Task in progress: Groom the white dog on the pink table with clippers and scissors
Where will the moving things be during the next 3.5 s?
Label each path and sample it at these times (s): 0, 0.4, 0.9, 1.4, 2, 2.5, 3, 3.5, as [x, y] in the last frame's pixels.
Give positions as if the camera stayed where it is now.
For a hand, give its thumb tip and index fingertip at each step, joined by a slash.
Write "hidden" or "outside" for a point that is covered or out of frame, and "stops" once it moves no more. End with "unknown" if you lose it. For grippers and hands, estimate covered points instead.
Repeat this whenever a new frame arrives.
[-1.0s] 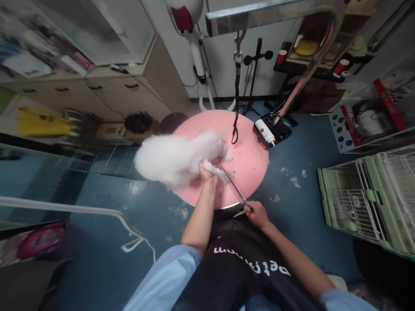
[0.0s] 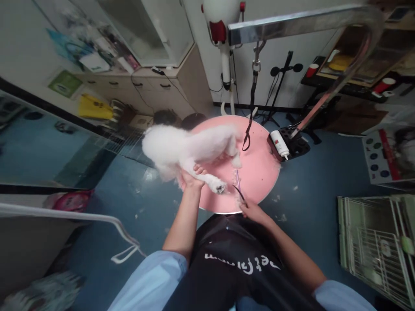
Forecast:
curved steel scissors: [236, 211] [225, 209] [231, 202] [230, 198] [233, 200] [231, 207] [230, 205] [235, 194]
left hand: [183, 162]/[191, 169] [177, 167]/[185, 173] [177, 168]/[183, 176] [178, 171]/[183, 177] [178, 175]/[184, 180] [176, 174]/[183, 178] [179, 169]/[184, 174] [184, 169]/[191, 174]

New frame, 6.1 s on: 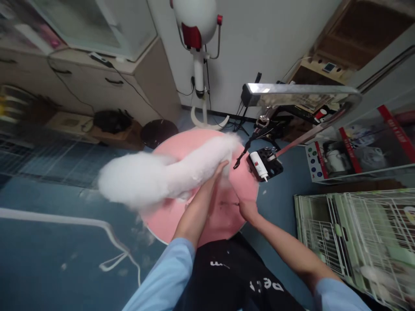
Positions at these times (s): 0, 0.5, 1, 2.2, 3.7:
fluffy white dog: [172, 175] [177, 168] hidden [222, 167] [224, 169]
curved steel scissors: [232, 204] [236, 233] [247, 241] [265, 195] [252, 231]
purple metal grooming comb: hidden [232, 217] hidden [241, 209] [241, 209]
right hand: [237, 206]/[239, 200] [246, 228]/[244, 230] [257, 225]/[258, 228] [257, 198]/[257, 203] [250, 245]/[248, 236]

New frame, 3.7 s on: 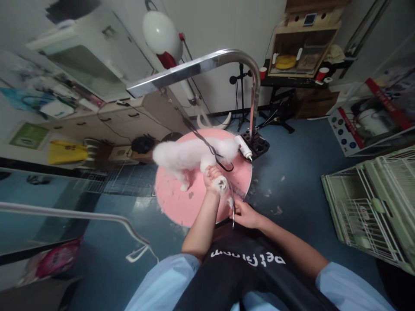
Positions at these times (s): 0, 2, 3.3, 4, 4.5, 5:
fluffy white dog: [195, 155] [192, 145] hidden [199, 143] stops
curved steel scissors: [232, 206] [235, 182] [219, 202] [216, 191] [217, 200] [219, 204]
left hand: [212, 165]/[207, 175] [214, 159]/[210, 166] unknown
right hand: [230, 217]/[229, 209] [238, 195]/[237, 188] [206, 218]/[211, 204] [202, 202]/[207, 197] [207, 214]/[212, 203] [208, 216]/[214, 207]

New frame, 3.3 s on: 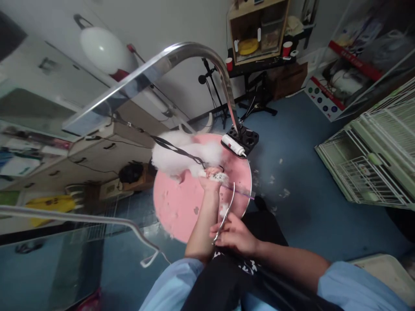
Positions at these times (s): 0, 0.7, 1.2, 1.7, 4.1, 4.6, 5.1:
curved steel scissors: [226, 213] [220, 203] [224, 211] [227, 215] [218, 213] [210, 213] [241, 189]
purple metal grooming comb: [241, 193] [241, 193] [241, 193] [241, 193] [241, 193] [241, 193] [228, 185]
right hand: [218, 238]/[219, 218] [208, 221]/[212, 212] [218, 231]/[220, 217] [219, 233]/[223, 219] [208, 229]/[216, 218] [200, 217]/[211, 209] [241, 196]/[243, 197]

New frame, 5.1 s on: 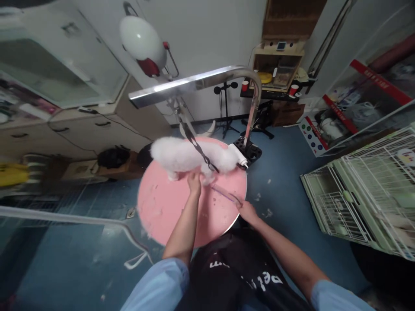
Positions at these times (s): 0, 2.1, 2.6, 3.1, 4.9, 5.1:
curved steel scissors: [235, 199] [248, 198] [233, 197] [224, 206] [208, 226] [209, 223]
purple metal grooming comb: [223, 193] [239, 193] [226, 194] [207, 204] [223, 209] [223, 209]
right hand: [234, 205]/[235, 207] [247, 209]/[252, 212] [238, 201]/[238, 204] [230, 197]/[229, 199] [205, 243]/[204, 232] [207, 238]/[203, 229]

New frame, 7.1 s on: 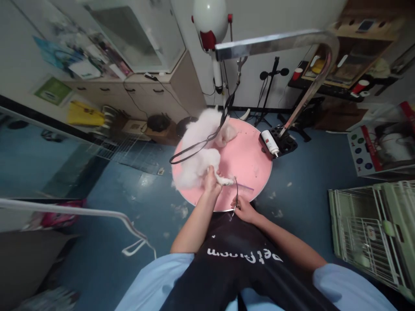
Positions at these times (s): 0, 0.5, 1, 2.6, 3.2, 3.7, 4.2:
fluffy white dog: [205, 142] [205, 143] [207, 141] [207, 134] [207, 133] [200, 134] [195, 135]
curved steel scissors: [235, 197] [227, 201] [230, 190] [224, 193] [228, 191] [231, 196] [260, 188]
purple metal grooming comb: [244, 186] [244, 186] [244, 186] [244, 186] [244, 186] [228, 183] hidden
right hand: [234, 208]/[232, 202] [227, 207]/[222, 198] [232, 195]/[228, 193] [225, 200]/[220, 196] [230, 196]/[225, 192] [238, 196]/[238, 198] [260, 196]/[258, 197]

